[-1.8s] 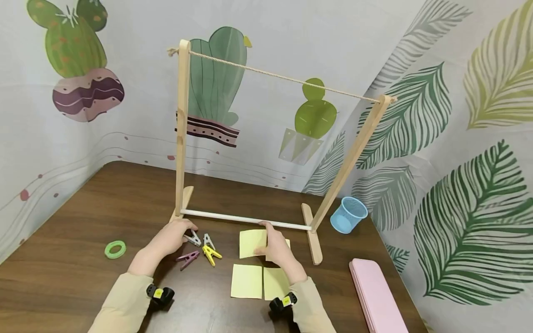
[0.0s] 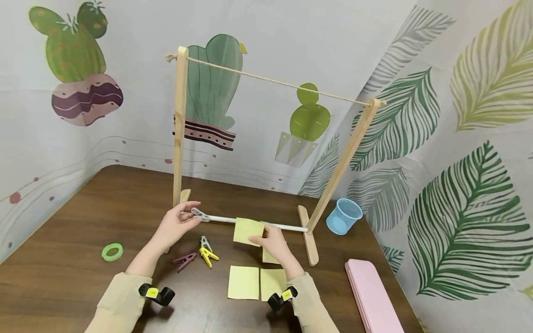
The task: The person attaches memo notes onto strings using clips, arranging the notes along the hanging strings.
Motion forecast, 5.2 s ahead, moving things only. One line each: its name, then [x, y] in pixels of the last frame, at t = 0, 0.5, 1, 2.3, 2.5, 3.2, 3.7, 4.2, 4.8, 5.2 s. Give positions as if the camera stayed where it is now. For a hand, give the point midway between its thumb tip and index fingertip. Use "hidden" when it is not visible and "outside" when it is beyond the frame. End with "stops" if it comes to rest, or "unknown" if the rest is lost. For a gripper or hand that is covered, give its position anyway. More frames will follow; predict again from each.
yellow memo note: [248, 232] [239, 213] [227, 186] [208, 98] [207, 95] [207, 89] stops
gray clothespin: [201, 216] [199, 204] [201, 172] [213, 45] [212, 43] [209, 51] [206, 58] stops
left hand: [201, 212] [200, 202] [204, 171] [218, 41] [218, 33] [215, 34] [212, 40] [211, 42] stops
right hand: [251, 235] [243, 215] [233, 187] [215, 101] [215, 97] [214, 92] [215, 92] [214, 92] [216, 94] [219, 100]

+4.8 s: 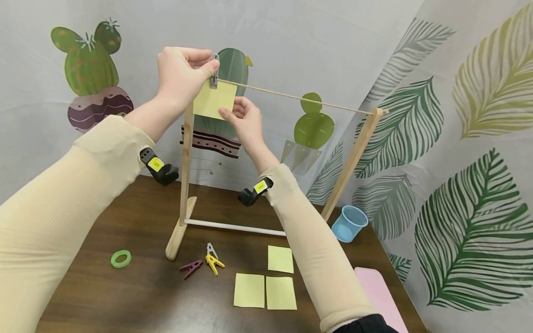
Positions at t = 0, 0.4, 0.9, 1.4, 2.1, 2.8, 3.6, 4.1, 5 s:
left hand: [216, 56] [215, 57] [208, 62] [210, 114] [219, 193] [223, 243] [221, 264] stops
right hand: [222, 104] [224, 110] [229, 121] [243, 145] [267, 201] [288, 244] [285, 256] [285, 256] [287, 251]

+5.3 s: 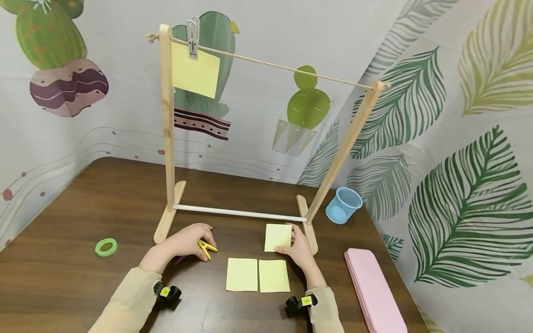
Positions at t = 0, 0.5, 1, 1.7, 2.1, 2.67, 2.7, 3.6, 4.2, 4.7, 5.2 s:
yellow memo note: [278, 238] [279, 237] [278, 238] [274, 233] [268, 228] [267, 197] [267, 195] [255, 129] [248, 105] [244, 86] [244, 86]
yellow clothespin: [207, 247] [210, 242] [211, 237] [213, 229] [212, 219] [216, 188] [216, 187] [238, 123] [251, 59] [251, 35] [245, 40]
left hand: [211, 257] [217, 247] [219, 241] [221, 231] [220, 221] [224, 191] [224, 190] [242, 125] [257, 63] [259, 29] [253, 25]
right hand: [281, 237] [282, 239] [279, 241] [275, 236] [270, 231] [268, 200] [267, 198] [257, 132] [251, 109] [248, 93] [247, 91]

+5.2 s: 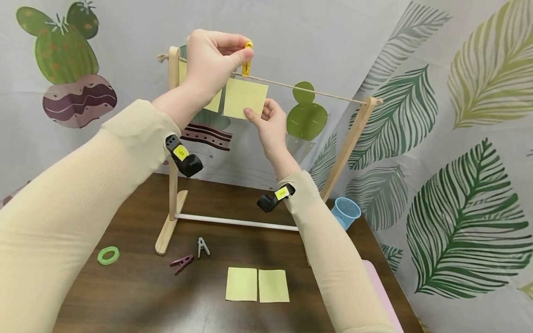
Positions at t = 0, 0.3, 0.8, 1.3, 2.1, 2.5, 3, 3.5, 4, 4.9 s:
yellow clothespin: [247, 59] [249, 64] [247, 65] [246, 69] stops
left hand: [254, 46] [257, 49] [254, 51] [253, 52] [251, 55] [250, 58] [248, 60] [245, 54] [237, 71] [207, 156]
right hand: [249, 104] [248, 104] [247, 102] [247, 104] [246, 103] [247, 104] [245, 106] [246, 113] [251, 128] [251, 192]

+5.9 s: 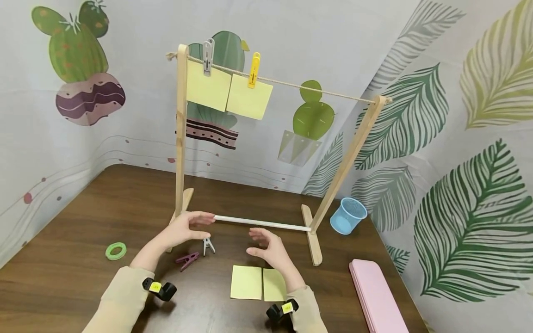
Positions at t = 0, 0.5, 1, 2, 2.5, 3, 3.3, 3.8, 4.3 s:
yellow memo note: [247, 282] [247, 282] [247, 282] [243, 268] [243, 268] [243, 266] [246, 266] [248, 260] [249, 258]
left hand: [212, 226] [213, 248] [209, 252] [215, 249] [215, 250] [215, 250] [216, 249] [214, 242] [217, 237]
right hand: [249, 240] [241, 257] [242, 277] [243, 265] [247, 268] [247, 269] [249, 262] [252, 257] [253, 256]

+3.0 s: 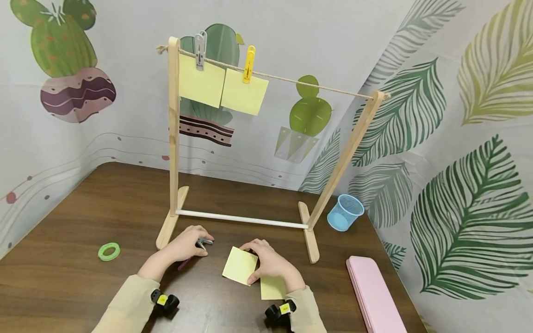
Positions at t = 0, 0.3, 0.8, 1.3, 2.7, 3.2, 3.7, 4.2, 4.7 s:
yellow memo note: [240, 265] [243, 265] [245, 259] [245, 257] [247, 246] [256, 216] [267, 181] [275, 140] [281, 117]
gray clothespin: [204, 242] [205, 241] [203, 237] [203, 235] [221, 205] [239, 179] [267, 144] [296, 102] [307, 53]
left hand: [211, 249] [212, 248] [210, 241] [213, 236] [227, 207] [246, 182] [275, 147] [304, 104] [316, 54]
right hand: [244, 268] [245, 260] [249, 256] [249, 254] [253, 244] [263, 216] [273, 181] [282, 140] [287, 120]

